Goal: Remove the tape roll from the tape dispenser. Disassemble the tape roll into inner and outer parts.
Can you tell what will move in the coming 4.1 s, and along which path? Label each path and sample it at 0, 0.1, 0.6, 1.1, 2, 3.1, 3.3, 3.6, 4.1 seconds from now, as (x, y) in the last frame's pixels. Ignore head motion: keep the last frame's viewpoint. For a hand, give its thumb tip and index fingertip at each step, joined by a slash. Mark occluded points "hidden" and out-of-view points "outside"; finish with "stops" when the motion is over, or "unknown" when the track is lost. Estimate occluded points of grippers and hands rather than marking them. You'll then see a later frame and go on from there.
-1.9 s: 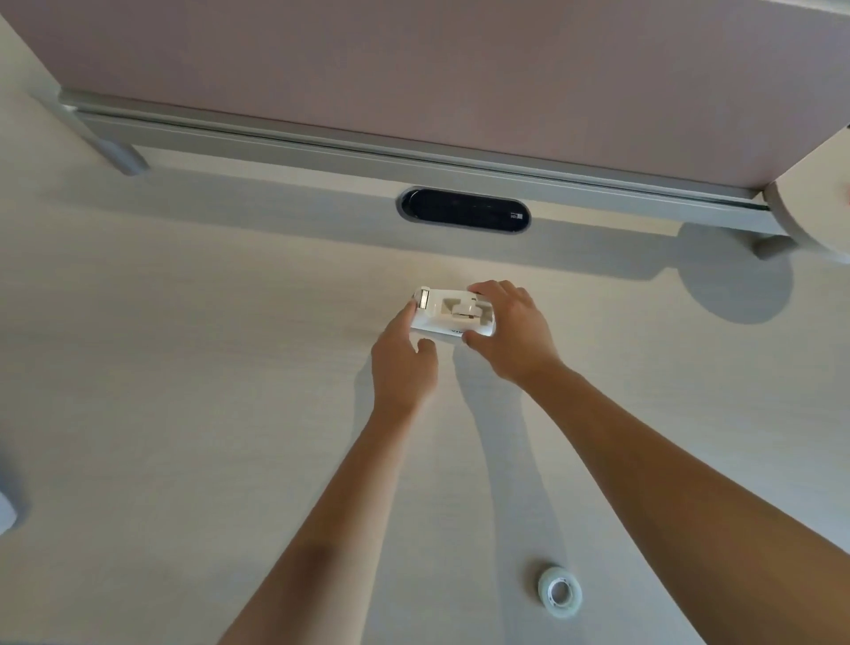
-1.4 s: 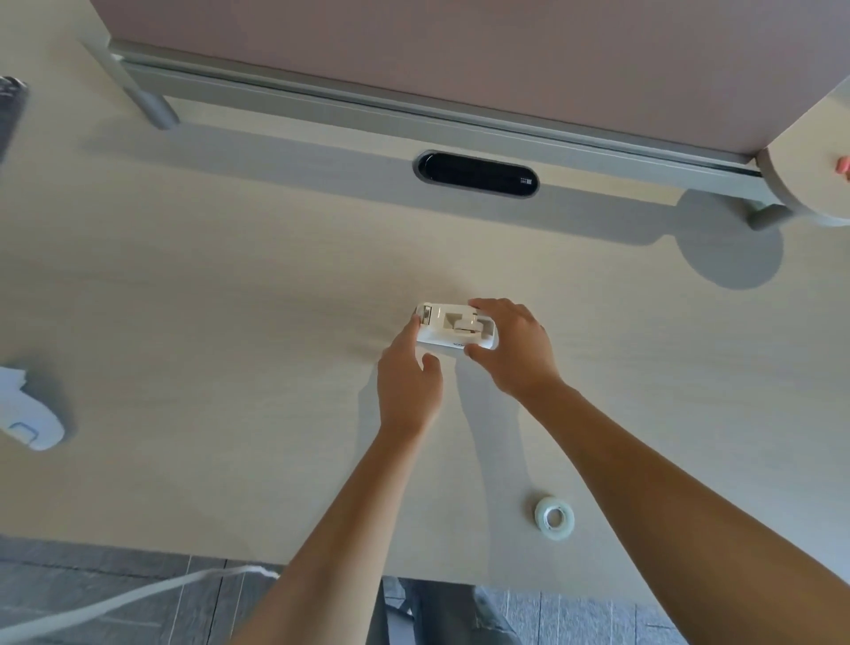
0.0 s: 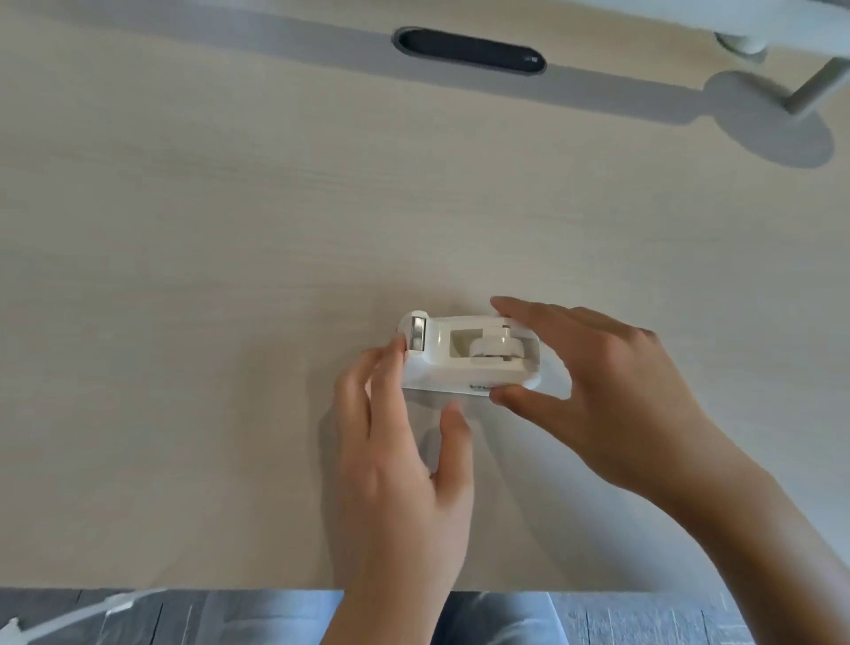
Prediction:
white tape dispenser: (469, 355) (470, 359) (469, 373) stops
empty white tape ring: (497, 346) (496, 344) (497, 367) (497, 360) (528, 341) (652, 488) (681, 512) (678, 497) (683, 507)
small white square spindle core: (499, 347) (498, 347) (496, 373) (508, 362) (530, 341) (646, 477) (674, 499) (673, 481) (676, 486)
left hand: (449, 405)/(402, 340) (456, 408)/(402, 339) (461, 451)/(467, 389) (464, 437)/(451, 364) (476, 430)/(453, 367) (625, 484)/(648, 496) (664, 534)/(656, 502) (659, 491)/(680, 521) (661, 484)/(698, 539)
right hand: (496, 392)/(501, 305) (495, 392)/(502, 308) (544, 383)/(529, 327) (479, 371)/(483, 354) (561, 338)/(556, 338) (692, 508)/(668, 467) (727, 533)/(686, 496) (745, 528)/(641, 441) (732, 515)/(662, 464)

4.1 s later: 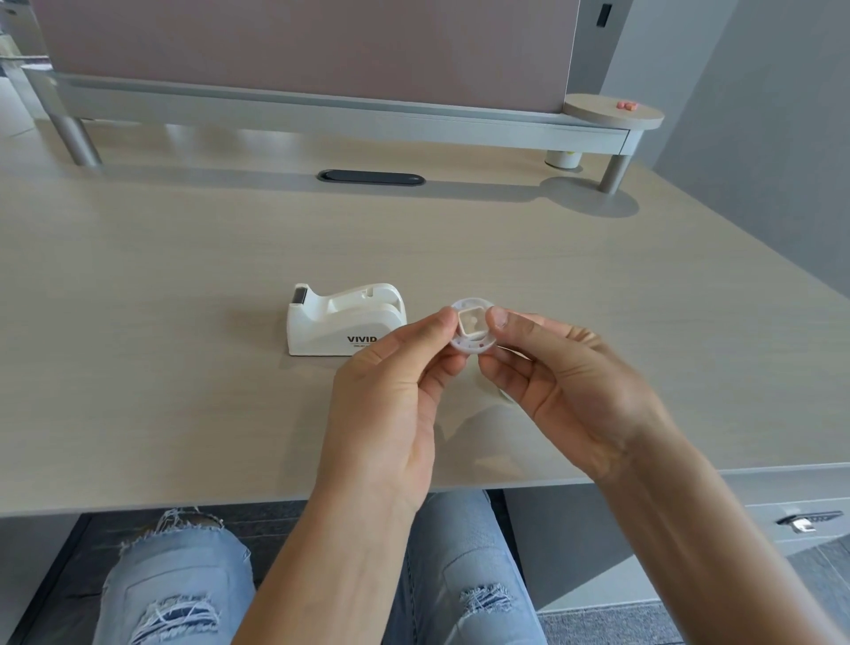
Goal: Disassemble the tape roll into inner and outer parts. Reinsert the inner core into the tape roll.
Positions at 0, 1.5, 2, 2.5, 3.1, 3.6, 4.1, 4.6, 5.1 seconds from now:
empty white tape ring: (473, 326) (514, 336) (527, 339) (527, 339) (527, 339) hidden hidden hidden hidden
small white square spindle core: (473, 322) (590, 335) (596, 346) (600, 362) (583, 381) (490, 342) (455, 344) (462, 347) (466, 341)
clear tape roll: (516, 386) (516, 386) (516, 386) (519, 423) (491, 372) (451, 340) (442, 341) (444, 341) (449, 340)
left hand: (456, 316)/(467, 321) (490, 325)/(507, 325) (496, 336)/(504, 309) (553, 470)/(539, 417) (491, 380)/(499, 370) (435, 352)/(453, 344) (432, 358)/(448, 340) (438, 359)/(450, 337) (442, 361)/(453, 331)
right hand: (502, 318)/(470, 321) (581, 339)/(598, 316) (589, 351)/(601, 325) (599, 370)/(601, 341) (593, 397)/(583, 354) (500, 367)/(508, 322) (472, 361)/(467, 329) (494, 349)/(473, 338) (476, 357)/(471, 323)

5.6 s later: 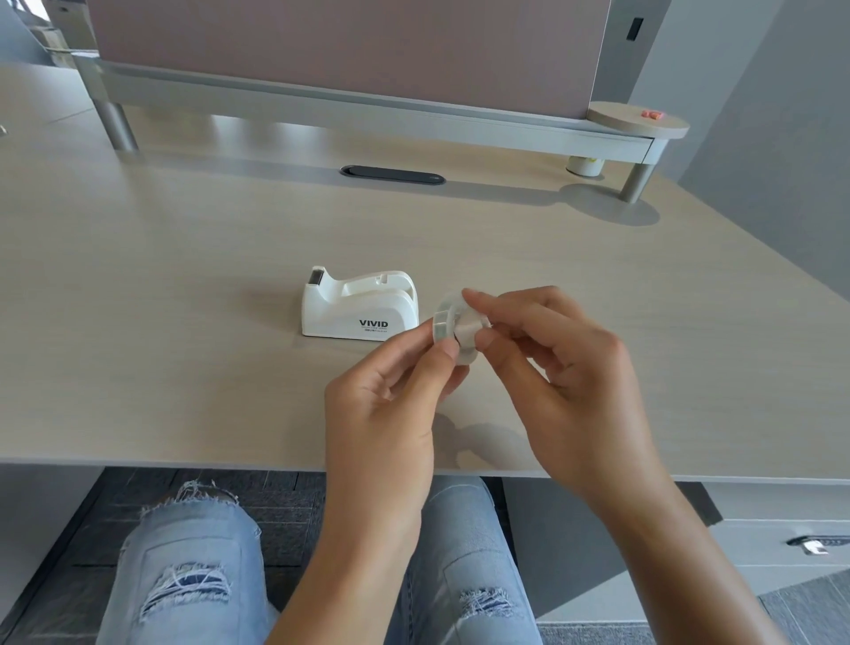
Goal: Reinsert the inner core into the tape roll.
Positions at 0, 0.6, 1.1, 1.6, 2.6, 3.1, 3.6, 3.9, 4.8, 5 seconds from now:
small white square spindle core: (470, 330) (461, 332) (449, 347) (437, 342) (453, 331) (444, 327) stops
clear tape roll: (457, 330) (449, 336) (440, 348) (428, 343) (437, 329) (429, 327) stops
left hand: (445, 345)/(460, 319) (435, 345)/(454, 323) (428, 345)/(452, 335) (416, 352)/(431, 329) (433, 351)/(443, 321) (420, 342)/(438, 313) (417, 343)/(436, 319) (418, 343)/(435, 319) (439, 333)/(449, 325) (445, 332)/(447, 327)
right hand: (488, 336)/(475, 294) (485, 337)/(476, 308) (476, 344)/(461, 321) (458, 350)/(452, 324) (477, 340)/(462, 328) (463, 337)/(454, 307) (467, 331)/(458, 299) (468, 332)/(450, 313) (476, 329)/(454, 314) (473, 336)/(457, 315)

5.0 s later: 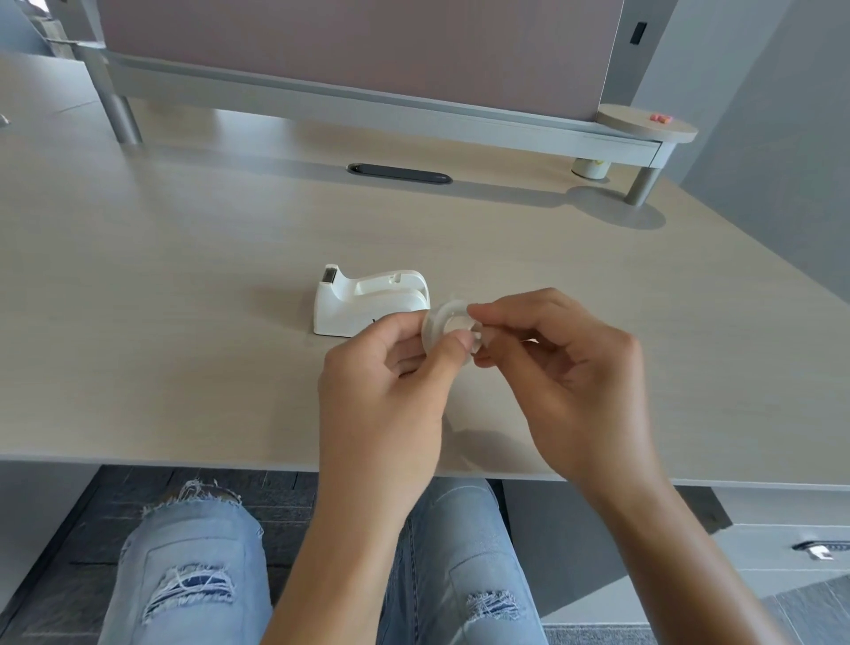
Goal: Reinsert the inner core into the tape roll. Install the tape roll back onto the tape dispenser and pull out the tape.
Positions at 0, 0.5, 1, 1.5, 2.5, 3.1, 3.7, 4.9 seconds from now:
small white square spindle core: (465, 331) (472, 331) (467, 344) (469, 338) (473, 343) (466, 349) (461, 347) (401, 272)
clear tape roll: (449, 332) (459, 336) (457, 348) (456, 342) (471, 343) (466, 349) (461, 345) (400, 267)
left hand: (467, 331)/(469, 327) (445, 337)/(466, 323) (436, 345)/(475, 338) (432, 335)/(474, 332) (462, 347)/(467, 331) (456, 351)/(461, 335) (441, 348)/(448, 330) (397, 316)/(392, 295)
right hand: (493, 336)/(478, 315) (487, 341)/(487, 311) (486, 346)/(475, 315) (482, 355)/(478, 315) (496, 347)/(486, 332) (485, 351)/(478, 337) (479, 352)/(476, 335) (404, 274)/(405, 259)

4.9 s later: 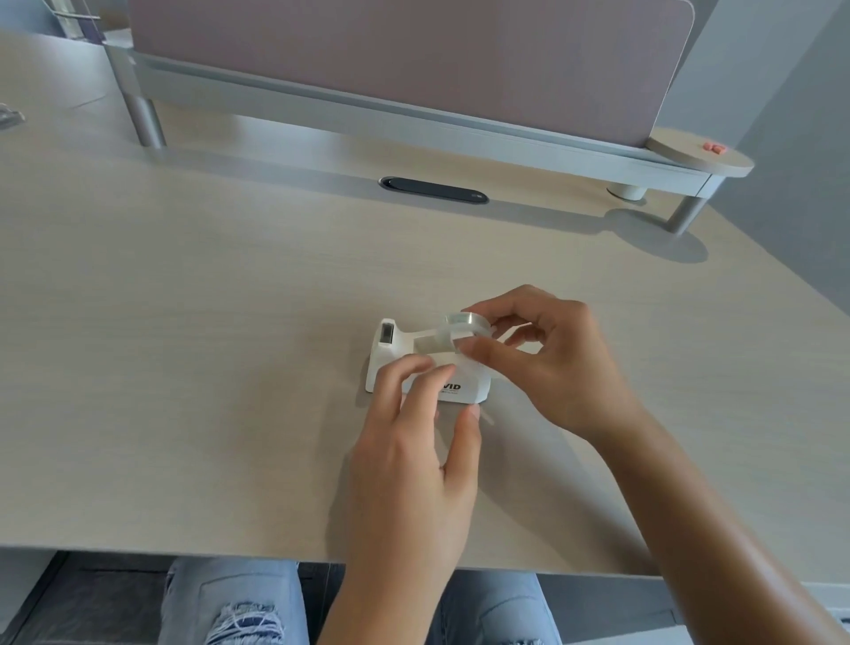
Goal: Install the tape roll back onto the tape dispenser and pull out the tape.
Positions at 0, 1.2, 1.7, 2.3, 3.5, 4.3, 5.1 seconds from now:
small white square spindle core: (465, 338) hidden hidden hidden hidden (446, 355) hidden
clear tape roll: (464, 332) (440, 342) (439, 345) (443, 343) (441, 345) (445, 346) hidden
left hand: (472, 402)/(460, 369) (459, 406)/(438, 362) (458, 414)/(440, 369) (451, 411)/(438, 373) (456, 410)/(442, 363) (443, 401)/(429, 354) (449, 332)/(451, 351)
right hand: (468, 341)/(469, 324) (451, 333)/(439, 335) (446, 346)/(438, 334) (445, 346)/(437, 322) (454, 341)/(446, 335) (442, 351)/(434, 310) (472, 344)/(468, 339)

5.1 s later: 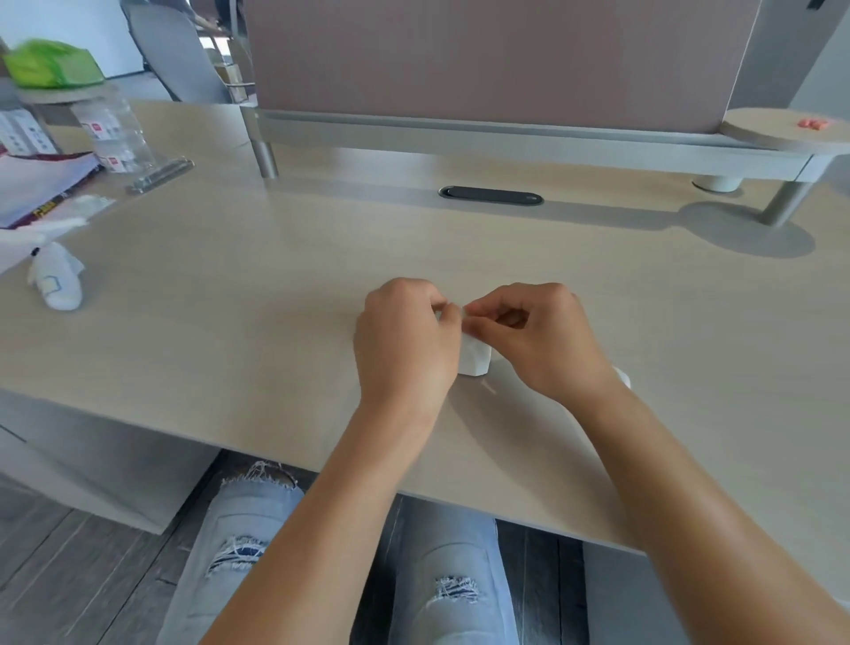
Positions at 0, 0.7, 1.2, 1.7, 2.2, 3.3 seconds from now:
left hand: (443, 306)/(447, 324) (435, 293)/(436, 305) (394, 288)/(396, 306) (353, 283)/(367, 295) (328, 300)/(343, 301) (349, 334)/(378, 296)
right hand: (470, 321)/(468, 317) (468, 324)/(467, 317) (437, 336)/(450, 299) (418, 302)/(428, 287) (419, 287)/(411, 293) (397, 295)/(411, 298)

